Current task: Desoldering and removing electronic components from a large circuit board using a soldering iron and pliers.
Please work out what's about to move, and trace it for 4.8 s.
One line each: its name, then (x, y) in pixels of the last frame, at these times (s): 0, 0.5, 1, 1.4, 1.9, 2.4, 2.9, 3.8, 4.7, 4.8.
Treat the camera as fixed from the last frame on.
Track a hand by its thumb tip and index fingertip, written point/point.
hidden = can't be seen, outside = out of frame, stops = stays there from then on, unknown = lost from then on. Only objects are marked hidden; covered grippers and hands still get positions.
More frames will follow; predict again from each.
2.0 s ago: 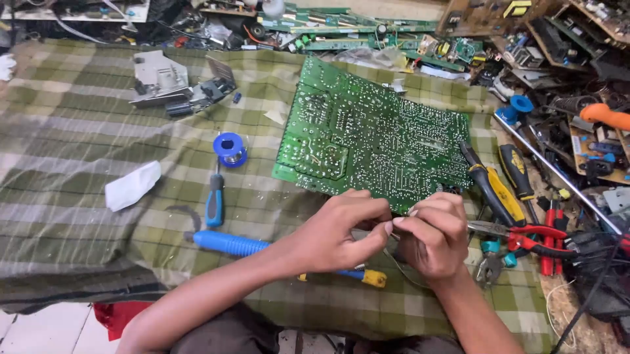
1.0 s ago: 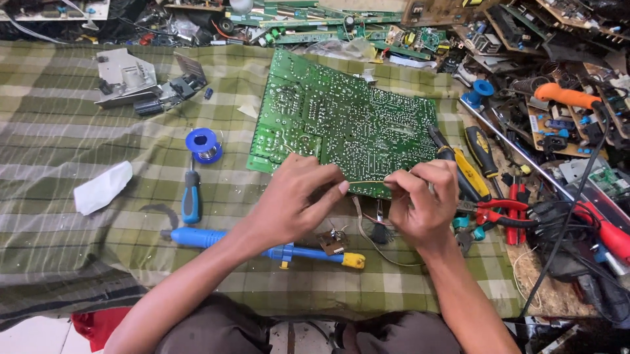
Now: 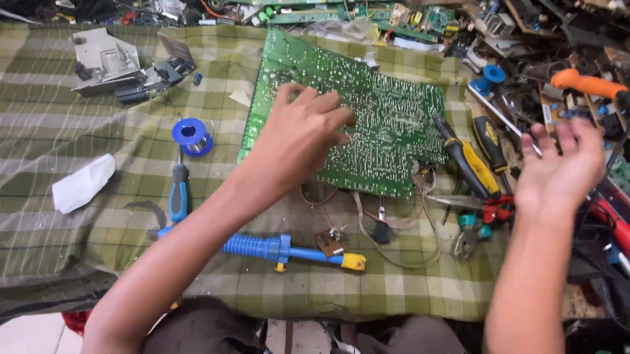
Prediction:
orange-handled soldering iron: (569, 80) (562, 80) (571, 42) (480, 139) (442, 153) (433, 160) stops
left hand: (344, 137)/(346, 127) (309, 137)/(335, 133) (338, 141)/(336, 131) (336, 150)/(332, 142) (336, 152)/(329, 140) (338, 154)/(330, 144) (340, 155)/(332, 144) (340, 155)/(330, 142) (339, 153)/(329, 142) (339, 150)/(330, 140)
right hand: (575, 125)/(573, 125) (591, 92)/(572, 94) (602, 174)/(599, 163) (508, 151)/(518, 149) (471, 160)/(477, 158) (462, 164)/(467, 163) (458, 164)/(464, 161) (457, 163)/(462, 162) (458, 157)/(466, 154) (458, 158)/(464, 154)

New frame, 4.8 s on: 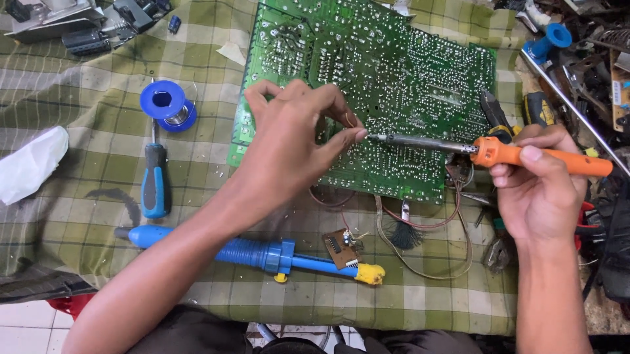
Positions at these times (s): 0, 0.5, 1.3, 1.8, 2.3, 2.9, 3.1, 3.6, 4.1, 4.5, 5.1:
left hand: (366, 138)/(355, 124) (367, 137)/(364, 110) (365, 129)/(356, 93) (360, 128)/(353, 92) (357, 128)/(348, 90) (355, 127)/(348, 94) stops

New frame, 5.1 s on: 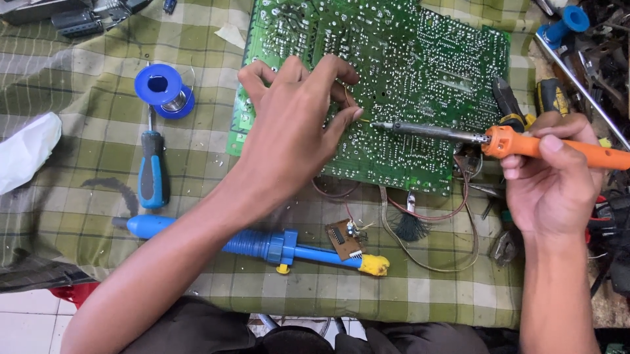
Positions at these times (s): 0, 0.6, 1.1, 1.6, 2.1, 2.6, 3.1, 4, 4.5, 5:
orange-handled soldering iron: (502, 143) (502, 143) (501, 143) (521, 138) (548, 132) (548, 135) (546, 133) (508, 145) (500, 144) (499, 143)
short yellow jumper wire: (351, 104) (350, 105) (350, 105) (351, 104) (354, 102) (356, 103) (360, 104) (367, 104) (359, 95) (358, 98)
left hand: (362, 114)/(354, 80) (361, 116)/(353, 80) (361, 115)/(353, 79) (361, 116)/(353, 80) (364, 111)/(357, 82) (364, 111)/(351, 78) (363, 104)/(371, 101) (348, 99)/(347, 122) (360, 119)/(345, 131) (339, 118)/(344, 128)
right hand: (546, 138)/(554, 144) (547, 141)/(554, 146) (547, 140)/(556, 146) (570, 139)/(575, 140) (600, 139)/(593, 134) (601, 139)/(590, 133) (591, 150)/(580, 131) (557, 144)/(563, 144) (545, 142)/(547, 146) (544, 142)/(544, 145)

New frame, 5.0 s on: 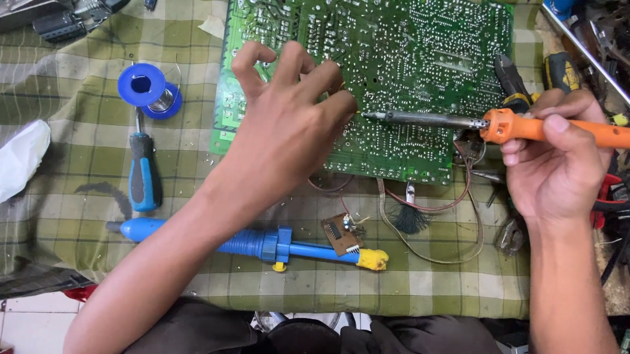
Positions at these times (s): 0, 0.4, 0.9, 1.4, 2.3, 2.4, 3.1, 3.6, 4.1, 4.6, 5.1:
orange-handled soldering iron: (501, 126) (505, 126) (501, 126) (500, 127) (502, 130) (502, 131) (499, 129) (499, 129) (500, 128) (515, 124) (568, 109)
short yellow jumper wire: (344, 87) hidden hidden hidden hidden hidden hidden hidden hidden hidden (349, 115)
left hand: (326, 109)/(330, 120) (312, 111)/(328, 124) (316, 112)/(324, 127) (314, 109)/(328, 122) (317, 107)/(331, 120) (318, 107)/(330, 120) (309, 114)/(325, 122) (311, 113)/(325, 123) (312, 113)/(324, 123) (302, 111)/(324, 123) (339, 112)/(366, 80)
right hand: (550, 122)/(551, 125) (556, 120)/(563, 120) (551, 121)/(557, 123) (549, 122)/(551, 125) (548, 126)/(556, 130) (547, 127)/(555, 130) (548, 124)/(559, 123) (547, 123)/(557, 122) (549, 122)/(560, 119) (572, 121)/(578, 121) (628, 114)/(622, 110)

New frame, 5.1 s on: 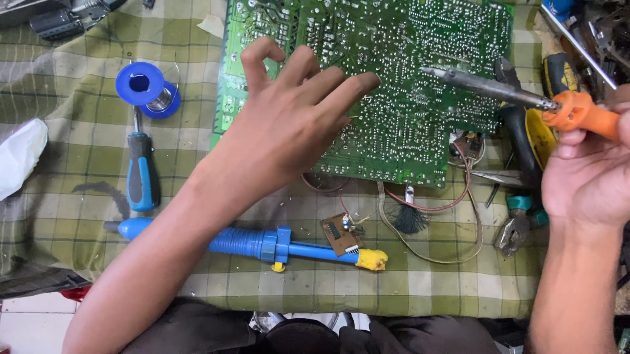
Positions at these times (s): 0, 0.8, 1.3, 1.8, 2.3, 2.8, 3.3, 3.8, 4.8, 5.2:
orange-handled soldering iron: (566, 111) (589, 103) (591, 104) (580, 92) (600, 101) (546, 126) (517, 135) (511, 135) stops
blue spool of solder wire: (148, 89) (148, 89) (148, 89) (148, 89) (174, 13) (321, 109) (337, 122) (344, 127) (349, 129) (349, 129)
short yellow jumper wire: (349, 116) (345, 99) (346, 97) (340, 101) stops
left hand: (340, 114)/(367, 82) (348, 94)/(335, 74) (356, 103)/(344, 80) (155, 100)/(108, 35) (192, 20)/outside (331, 147)/(359, 55) (341, 161)/(373, 69) (341, 155)/(380, 81) (339, 152)/(379, 79) (336, 150)/(380, 79)
right hand: (625, 117)/(618, 113) outside outside (629, 108)/(623, 91) outside (601, 126)/(607, 125) (562, 134)/(574, 134) (552, 133)/(567, 133) (550, 135)/(562, 135) (549, 138)/(558, 137)

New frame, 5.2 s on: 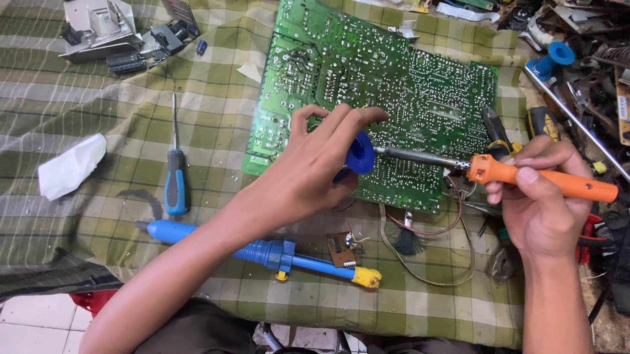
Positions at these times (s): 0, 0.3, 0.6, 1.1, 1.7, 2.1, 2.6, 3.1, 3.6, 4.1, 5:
blue spool of solder wire: (357, 155) (332, 127) (339, 136) (293, 95) (228, 90) (187, 87) stops
short yellow jumper wire: (352, 130) (352, 130) (352, 130) (352, 130) (352, 130) (358, 141) (350, 147) stops
left hand: (346, 171)/(382, 118) (334, 151)/(354, 83) (335, 161)/(362, 94) (314, 112)/(304, 46) (269, 63)/(244, 13) (348, 151)/(348, 132) (343, 136)/(342, 128) (328, 129)/(346, 140) (331, 137)/(345, 142) (325, 134)/(346, 138) (323, 128)/(348, 135)

